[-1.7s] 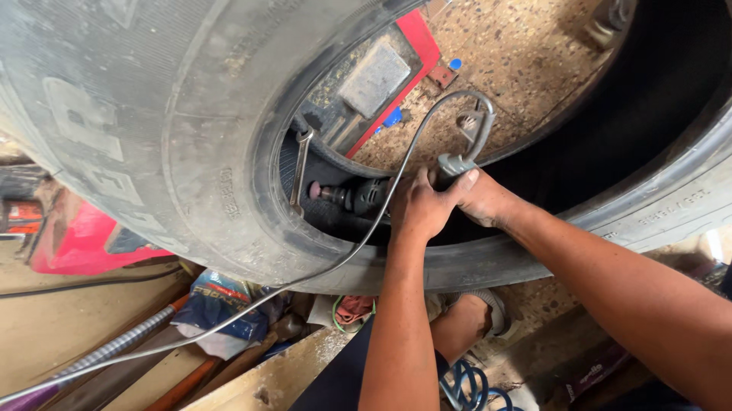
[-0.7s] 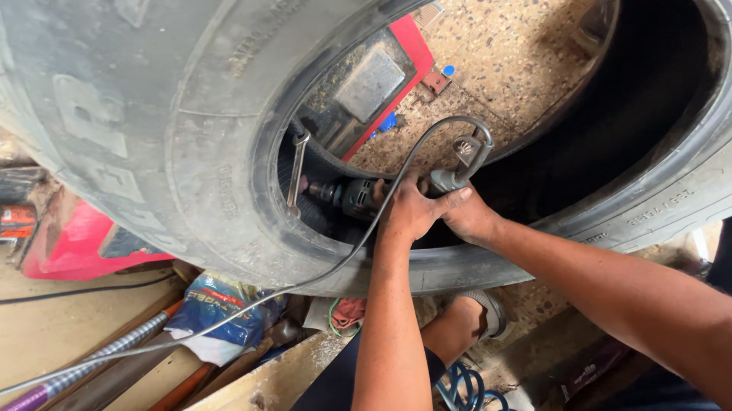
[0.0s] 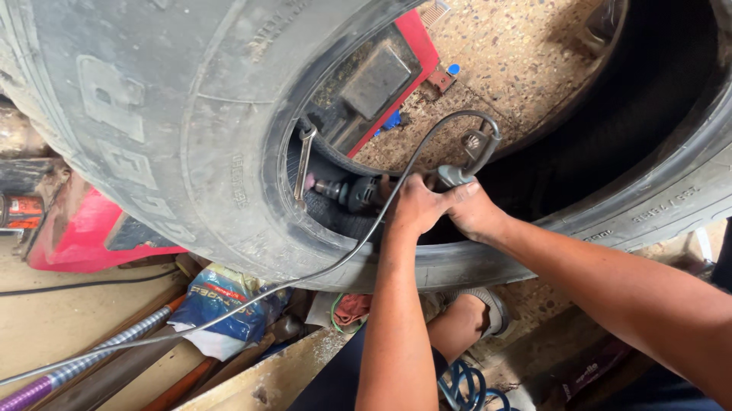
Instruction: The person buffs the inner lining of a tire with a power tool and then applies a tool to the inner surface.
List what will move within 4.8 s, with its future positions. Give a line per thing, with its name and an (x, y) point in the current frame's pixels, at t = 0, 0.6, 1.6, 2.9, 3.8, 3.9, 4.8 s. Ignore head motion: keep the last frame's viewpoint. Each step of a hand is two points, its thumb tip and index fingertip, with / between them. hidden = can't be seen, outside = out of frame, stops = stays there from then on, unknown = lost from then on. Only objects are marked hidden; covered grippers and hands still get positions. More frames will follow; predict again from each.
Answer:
grey-green corded drill with pink grinding stone: (380, 192) (380, 197) (384, 198) (446, 197) (450, 190) stops
left hand: (475, 190)/(420, 178) (465, 179)/(424, 174) (468, 173)/(430, 180) (456, 234)/(438, 192) (453, 221)/(441, 187) stops
right hand: (429, 198)/(425, 188) (423, 190)/(423, 188) (423, 187)/(426, 185) (448, 198)/(441, 181) (445, 209)/(441, 193) stops

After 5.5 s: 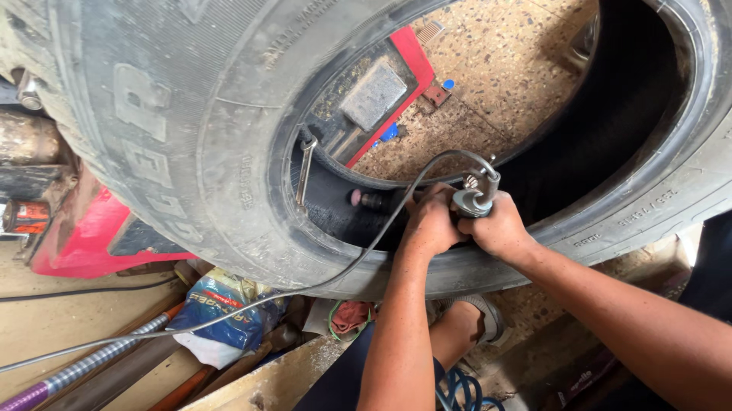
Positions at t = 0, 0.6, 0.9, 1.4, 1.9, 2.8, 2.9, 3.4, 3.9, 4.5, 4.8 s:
grey-green corded drill with pink grinding stone: (463, 204) (465, 204) (464, 201) (457, 202) (450, 202) (445, 207) (447, 209) (445, 210) (445, 212) (444, 224) (445, 223)
left hand: (467, 233)/(460, 203) (466, 230)/(458, 206) (464, 232)/(457, 204) (460, 228)/(450, 193) (422, 211)/(402, 191) (416, 214)/(395, 192) (416, 213)/(395, 192) (414, 216)/(393, 194) (419, 218)/(400, 197) (425, 240)/(408, 205) (431, 248)/(408, 201)

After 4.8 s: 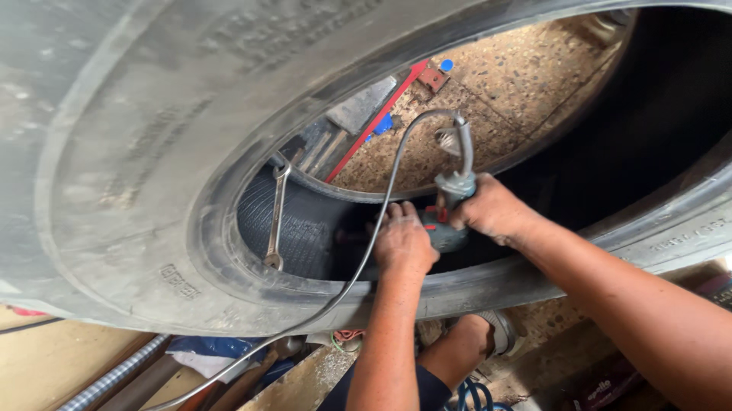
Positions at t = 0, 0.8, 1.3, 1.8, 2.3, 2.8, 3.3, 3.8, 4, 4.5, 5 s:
grey-green corded drill with pink grinding stone: (444, 226) (436, 213) (426, 216) (422, 223) (425, 225) (427, 232) (443, 255) (474, 262) (442, 242) (562, 284) (562, 284)
large dusty grey-black tire: (200, 166) (200, 166) (200, 166) (200, 166) (200, 166) (200, 166) (200, 166) (186, 149) (183, 172) (172, 159) (122, 166)
left hand: (429, 251)/(403, 200) (416, 230)/(392, 199) (413, 230)/(392, 205) (410, 230)/(386, 205) (410, 231)/(385, 205) (424, 241)/(394, 210) (352, 274)/(339, 127) (21, 179)/outside (62, 173)/outside (88, 258)/(148, 86) (10, 294)/(98, 89)
right hand: (453, 225)/(441, 209) (451, 220)/(441, 198) (449, 222)/(441, 199) (443, 226)/(435, 203) (442, 228)/(434, 206) (449, 227)/(439, 207) (455, 238)/(448, 215) (566, 275)/(594, 231) (550, 280)/(571, 230) (546, 243)/(529, 206) (436, 216)/(338, 43)

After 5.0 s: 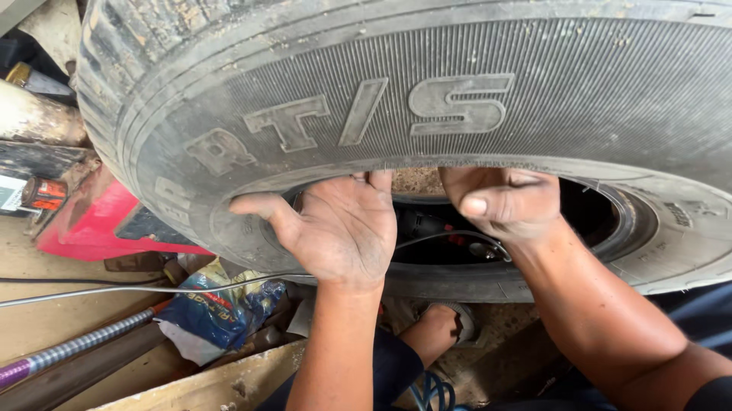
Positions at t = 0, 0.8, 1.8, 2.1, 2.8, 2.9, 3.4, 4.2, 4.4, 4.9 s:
grey-green corded drill with pink grinding stone: (440, 232) (440, 232) (440, 232) (440, 232) (440, 232) (440, 232) (461, 233) (466, 235) (465, 227) (455, 238)
large dusty grey-black tire: (274, 154) (292, 138) (309, 214) (278, 156) (259, 129) (269, 131) (303, 215) stops
left hand: (235, 206)/(311, 119) (227, 195)/(307, 114) (240, 289)/(318, 194) (203, 250)/(294, 180) (204, 229)/(287, 156) (212, 226)/(296, 182) (498, 241)/(482, 213) (475, 257)/(476, 231) (464, 262)/(463, 236) (448, 266)/(440, 225)
right hand: (467, 207)/(449, 142) (547, 184)/(527, 142) (565, 218)/(522, 194) (546, 165)/(511, 154) (501, 256)/(475, 218) (485, 242)/(467, 213) (431, 196)/(422, 170) (459, 249)/(461, 231) (455, 238)/(455, 227) (444, 243)/(447, 233)

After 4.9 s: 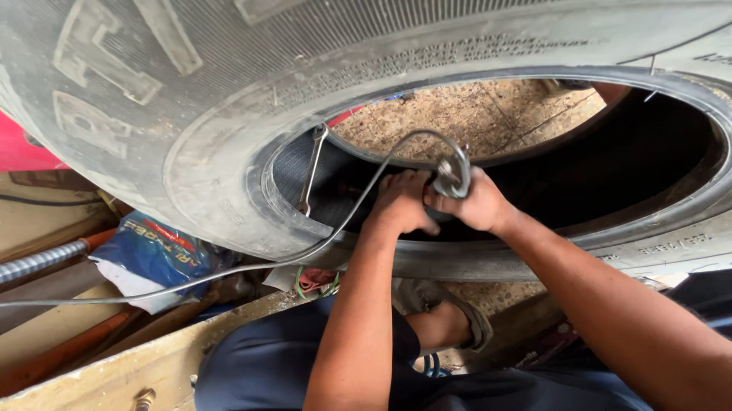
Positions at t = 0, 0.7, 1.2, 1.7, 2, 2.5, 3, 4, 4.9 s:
grey-green corded drill with pink grinding stone: (440, 200) (458, 206) (452, 198) (449, 198) (449, 197) (449, 196) (450, 197) (454, 200) (454, 204)
left hand: (430, 231)/(425, 186) (446, 227)/(446, 195) (449, 232)/(434, 195) (441, 229)/(430, 196) (450, 234)/(437, 199) (439, 231)/(433, 202) (445, 224)/(433, 189) stops
right hand: (428, 205)/(433, 194) (448, 213)/(449, 210) (441, 204)/(443, 197) (437, 199)/(438, 198) (441, 198)/(443, 197) (438, 195)/(440, 197) (441, 201)/(444, 196) (442, 201)/(446, 197) (443, 210)/(448, 204)

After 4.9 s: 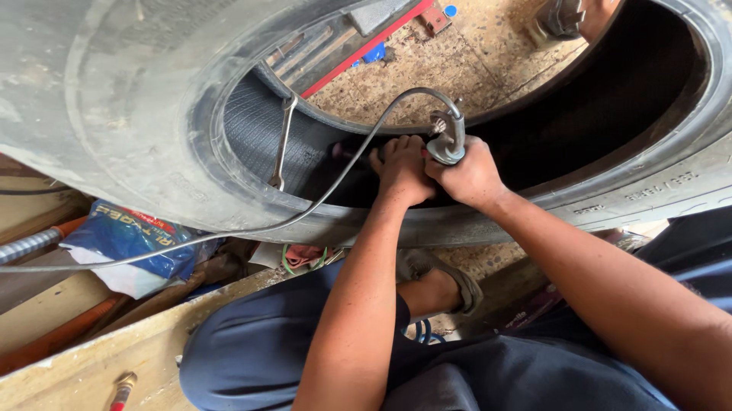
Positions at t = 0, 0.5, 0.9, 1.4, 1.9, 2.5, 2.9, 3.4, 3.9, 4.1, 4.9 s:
left hand: (433, 181)/(421, 148) (435, 183)/(423, 151) (430, 195)/(422, 150) (433, 188)/(421, 146) (446, 189)/(430, 144) (442, 178)/(425, 136) (439, 170)/(423, 139) (429, 186)/(422, 147) (427, 183)/(415, 145) (424, 181)/(412, 144) (420, 183)/(410, 146)
right hand: (430, 164)/(435, 157) (429, 162)/(434, 159) (428, 170)/(433, 161) (428, 171)/(433, 159) (433, 158)/(441, 147) (431, 178)/(436, 162) (430, 180)/(436, 169) (427, 176)/(432, 167) (426, 171)/(429, 163) (425, 173)/(428, 163) (420, 170)/(426, 157)

